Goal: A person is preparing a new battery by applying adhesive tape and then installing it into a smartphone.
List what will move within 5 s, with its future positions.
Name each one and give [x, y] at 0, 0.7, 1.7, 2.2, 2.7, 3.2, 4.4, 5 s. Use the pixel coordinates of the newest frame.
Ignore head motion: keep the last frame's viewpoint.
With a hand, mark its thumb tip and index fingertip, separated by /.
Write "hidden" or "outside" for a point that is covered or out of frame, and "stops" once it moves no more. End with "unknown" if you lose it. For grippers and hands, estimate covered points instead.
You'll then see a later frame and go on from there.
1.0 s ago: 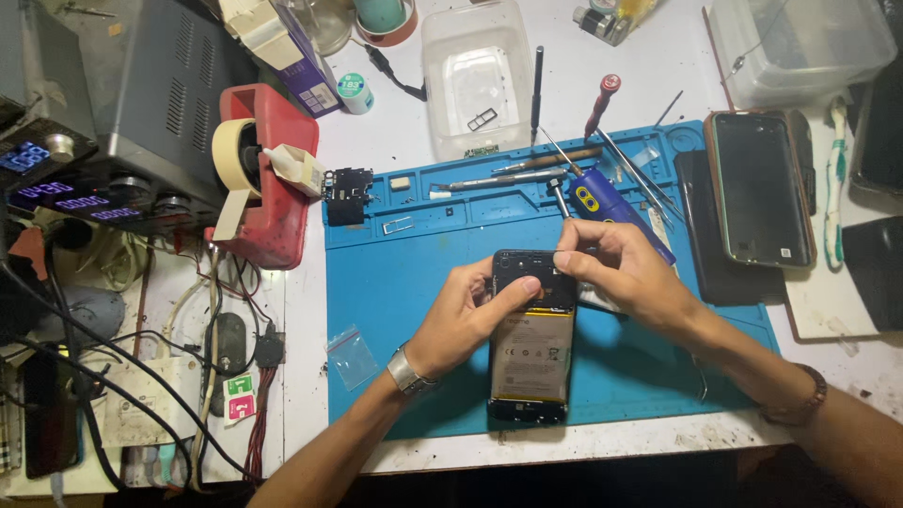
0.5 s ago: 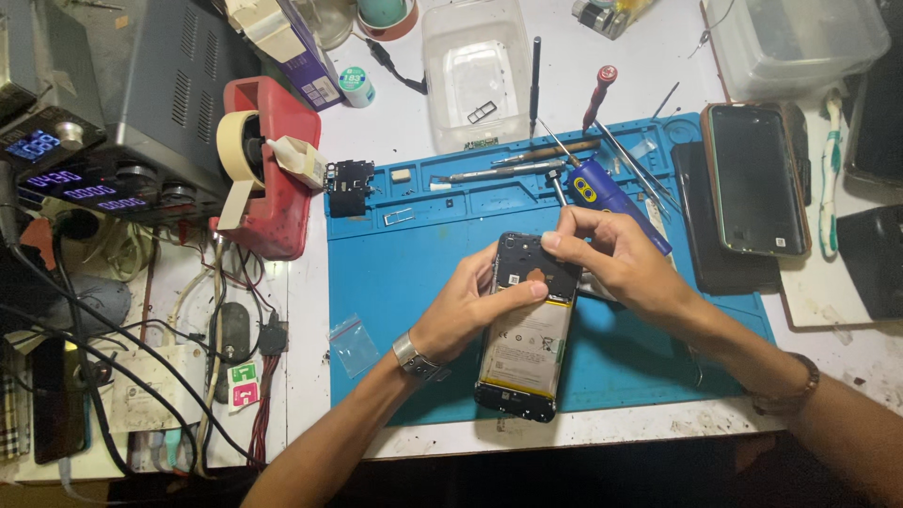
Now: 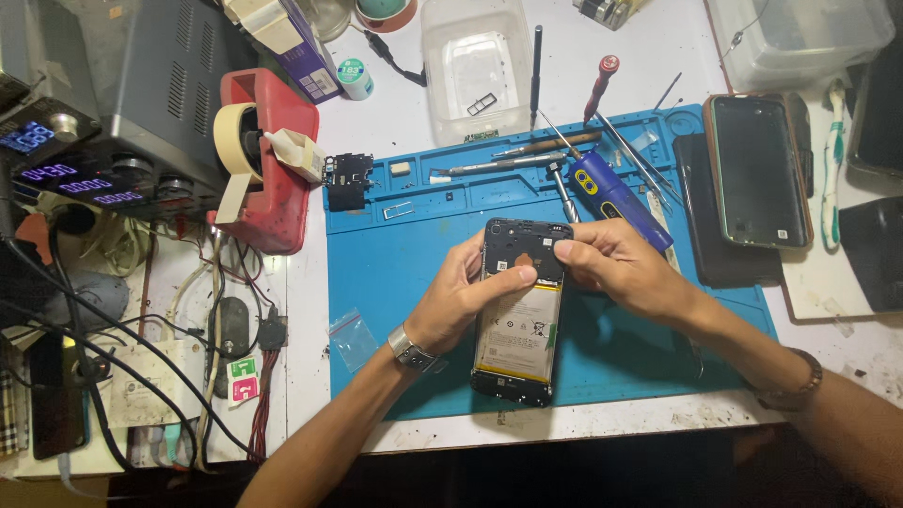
opened smartphone with exposed battery: [519, 313] [486, 286] [501, 305] stops
small grey glue tube: [602, 276] [613, 277] [503, 252] [337, 172] [363, 177] [480, 223] [509, 241] [498, 229]
white glue tube cap: hidden [573, 277] [529, 226] hidden hidden hidden hidden hidden
left hand: [535, 279]/[533, 254] [511, 254]/[504, 241] [508, 248]/[508, 226] [352, 175]/[352, 160] [383, 174]/[393, 171] [489, 236]/[493, 205] [512, 254]/[513, 233] [502, 243]/[499, 223]
right hand: [554, 252]/[575, 288] [596, 295]/[589, 269] [526, 244]/[531, 231] [440, 193]/[441, 189] [439, 187]/[434, 181] [532, 228]/[524, 207] [609, 196]/[600, 206] [577, 218]/[593, 235]

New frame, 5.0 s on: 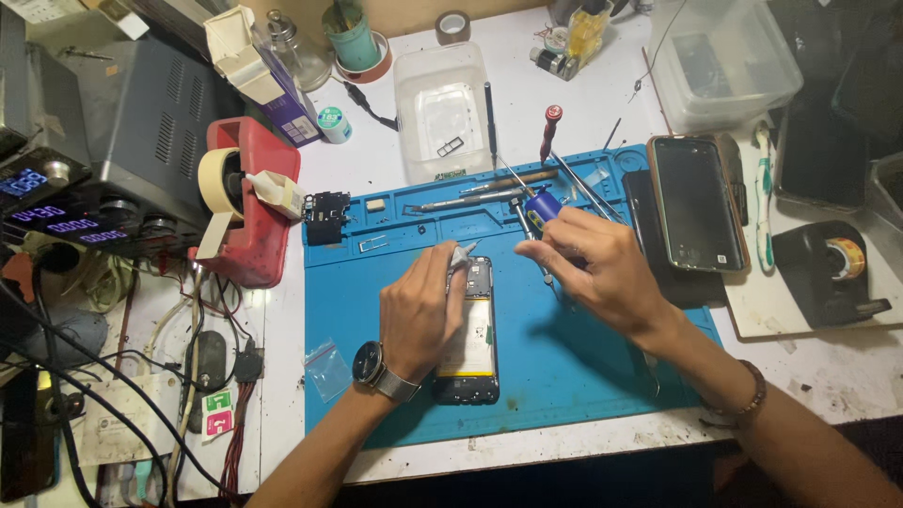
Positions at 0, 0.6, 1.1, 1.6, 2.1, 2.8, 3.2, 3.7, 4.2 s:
small grey glue tube: [457, 260] [456, 260] [463, 262] [473, 272] [475, 272] [478, 270] [473, 272] [479, 276] [453, 258]
white glue tube cap: hidden [528, 237] [523, 240] [519, 244] [520, 245] [519, 244] [517, 249] [497, 268] [472, 243]
left hand: [462, 272]/[460, 253] [463, 273]/[461, 253] [467, 277]/[465, 256] [477, 286]/[476, 263] [475, 288]/[476, 264] [475, 288]/[478, 265] [476, 287]/[477, 264] [478, 291]/[482, 268] [458, 273]/[458, 253]
right hand: [524, 248]/[540, 263] [524, 254]/[517, 224] [520, 251]/[513, 237] [520, 251]/[514, 243] [519, 253]/[512, 244] [520, 254]/[511, 240] [519, 255]/[509, 242] [496, 278]/[489, 267] [524, 249]/[541, 272]

